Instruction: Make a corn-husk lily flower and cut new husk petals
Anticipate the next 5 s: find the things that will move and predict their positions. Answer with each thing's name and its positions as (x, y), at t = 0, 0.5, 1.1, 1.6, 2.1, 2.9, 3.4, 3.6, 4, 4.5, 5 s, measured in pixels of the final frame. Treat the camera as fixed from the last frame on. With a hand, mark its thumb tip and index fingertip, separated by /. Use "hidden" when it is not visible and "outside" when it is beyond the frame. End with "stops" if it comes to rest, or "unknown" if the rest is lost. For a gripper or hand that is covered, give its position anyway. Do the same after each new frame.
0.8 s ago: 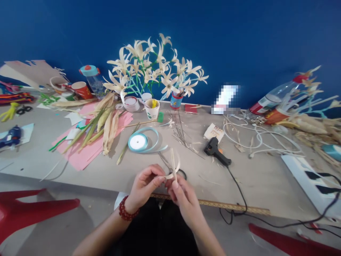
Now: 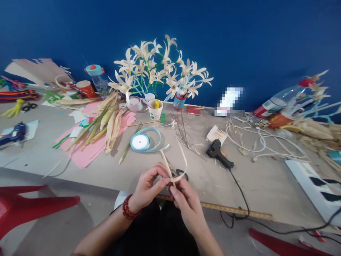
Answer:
long wooden stick: (172, 178) (170, 178) (169, 184) (177, 191) (175, 177) (194, 189) (265, 183) (279, 176) (259, 173) stops
pale corn-husk strip: (184, 171) (183, 176) (172, 175) (172, 189) (185, 181) (177, 183) (183, 172) (177, 167) (161, 156) (182, 160) (166, 159)
left hand: (168, 179)/(167, 181) (169, 181)/(168, 185) (168, 184)/(166, 187) (164, 179)/(160, 182) (168, 180)/(166, 183) (156, 173)/(154, 176) (158, 171)/(156, 174) (157, 169)/(157, 171) (156, 171)/(154, 170) (175, 177)/(172, 180) (170, 174)/(167, 174)
right hand: (172, 185)/(168, 188) (173, 182)/(173, 197) (173, 182)/(173, 200) (179, 188)/(181, 210) (178, 183)/(172, 192) (195, 186)/(196, 208) (269, 180)/(250, 186) (273, 179)/(265, 177) (254, 169)/(253, 163) (174, 170)/(175, 178) (181, 181)/(182, 178)

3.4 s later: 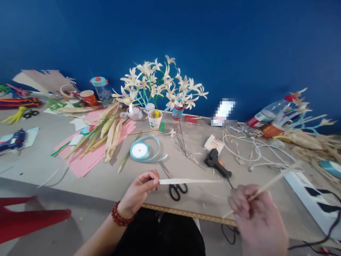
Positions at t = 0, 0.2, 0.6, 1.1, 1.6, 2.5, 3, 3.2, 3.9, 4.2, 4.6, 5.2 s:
long wooden stick: (259, 191) (273, 185) (255, 182) stops
pale corn-husk strip: (182, 181) (176, 175) (160, 165) (181, 169) (165, 167) (165, 163) (169, 165) (167, 166) (182, 176) (191, 179) (183, 174) (176, 172)
black-handled scissors: (174, 185) (174, 185) (174, 185) (174, 185) (176, 186) (186, 205) (185, 199) (185, 199) (195, 207) (202, 212) (192, 213) (184, 208)
left hand: (158, 180)/(155, 183) (156, 177)/(156, 180) (155, 180)/(153, 179) (174, 186)/(172, 189) (170, 182)/(167, 183) (175, 172)/(174, 174) (179, 172)/(180, 171) (179, 172)/(180, 173) (195, 183)/(194, 183) (204, 190)/(204, 190) (189, 186)/(188, 191) (181, 183)/(178, 190)
right hand: (263, 188)/(246, 194) (267, 188)/(261, 185) (250, 177)/(249, 172) (174, 179)/(174, 187) (180, 190)/(181, 187) (186, 218)/(183, 209) (182, 205)/(181, 205) (183, 206)/(181, 206) (191, 213)/(188, 212) (194, 214)/(194, 218) (187, 221)/(186, 221) (184, 218)/(184, 221)

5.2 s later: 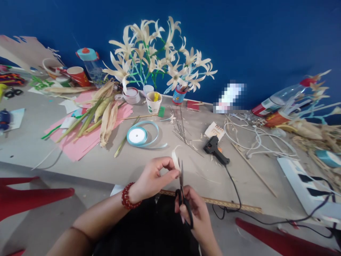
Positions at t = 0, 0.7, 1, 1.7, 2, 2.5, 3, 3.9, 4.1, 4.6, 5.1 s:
pale corn-husk strip: (175, 159) (174, 158) (174, 158) (176, 159) (176, 160) (176, 159) (175, 159) (173, 166) (173, 167) (172, 168) (172, 174)
left hand: (179, 170)/(177, 177) (175, 168)/(172, 174) (174, 168)/(172, 176) (175, 170)/(173, 177) (175, 170)/(172, 178) (176, 168)/(173, 177) (175, 168)/(173, 178) (173, 174)/(170, 184) (173, 174)/(169, 184) (172, 173)/(167, 182) (174, 177)/(168, 185)

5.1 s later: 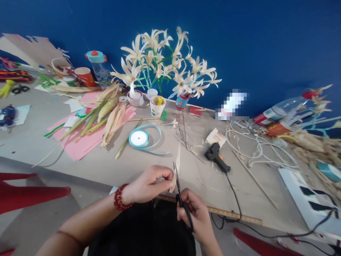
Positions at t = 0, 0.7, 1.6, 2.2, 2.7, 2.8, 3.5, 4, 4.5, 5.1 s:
pale corn-husk strip: (174, 179) (171, 176) (175, 171) (170, 164) (170, 165) stops
black-handled scissors: (180, 198) (185, 186) (196, 175) (180, 195) stops
left hand: (175, 182)/(169, 190) (172, 177)/(166, 184) (178, 175)/(175, 179) (176, 167)/(172, 171) (176, 170)/(170, 172) (175, 170)/(169, 172) (175, 169)/(170, 172) (175, 170)/(169, 173) (174, 169)/(169, 174) (173, 172)/(168, 174)
right hand: (178, 206)/(182, 208) (181, 189)/(185, 197) (180, 177)/(184, 175) (178, 206)/(178, 199) (177, 206)/(178, 201) (176, 206)/(179, 202) (176, 202)/(182, 204) stops

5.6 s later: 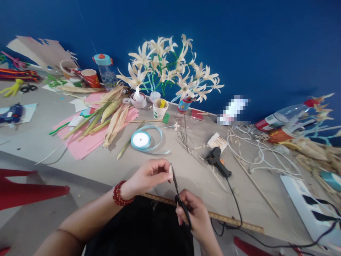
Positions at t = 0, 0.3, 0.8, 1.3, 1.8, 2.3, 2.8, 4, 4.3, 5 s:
pale corn-husk strip: (170, 171) (173, 176) (172, 177) (172, 175) (173, 177) (175, 176) (171, 173) (173, 165) (176, 165) (174, 153)
black-handled scissors: (179, 198) (179, 197) (179, 196) (179, 194) (192, 172) (192, 169) (177, 189) (182, 173) (178, 173) (178, 173)
left hand: (173, 174)/(168, 178) (175, 180)/(169, 183) (175, 180)/(169, 182) (177, 178)/(169, 180) (171, 181)/(169, 184) (174, 174)/(171, 180) (171, 173)/(168, 176) (173, 165)/(173, 166) (175, 163)/(182, 153) (170, 153)/(171, 155)
right hand: (175, 206)/(182, 209) (176, 207)/(182, 207) (176, 206)/(183, 207) (176, 201)/(180, 204) (174, 182)/(181, 174) (174, 176)/(183, 173) (177, 201)/(178, 198) (184, 180)/(188, 176) (187, 168)/(182, 158) (177, 153)/(176, 157)

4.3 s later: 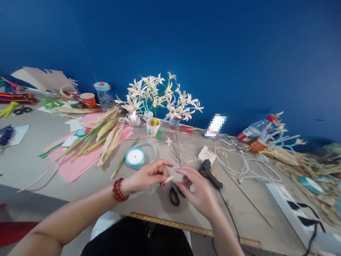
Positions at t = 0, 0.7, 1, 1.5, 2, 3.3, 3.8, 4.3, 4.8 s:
pale corn-husk strip: (169, 179) (168, 168) (167, 168) (168, 168) (169, 167) (171, 167) (170, 167) (166, 167) (167, 167)
left hand: (169, 178)/(175, 167) (164, 168)/(165, 170) (164, 170)/(164, 172) (165, 166)/(166, 168) (158, 162)/(159, 167) (159, 164)/(160, 168) (159, 164)/(159, 168) (161, 166)/(161, 170) (163, 167)/(164, 171)
right hand: (180, 182)/(175, 173) (170, 168)/(170, 172) (169, 171)/(170, 175) (171, 170)/(171, 173) (173, 169)/(173, 172) (175, 168)/(173, 170) (174, 167)/(173, 170) (170, 169)/(169, 173) (169, 169)/(169, 173)

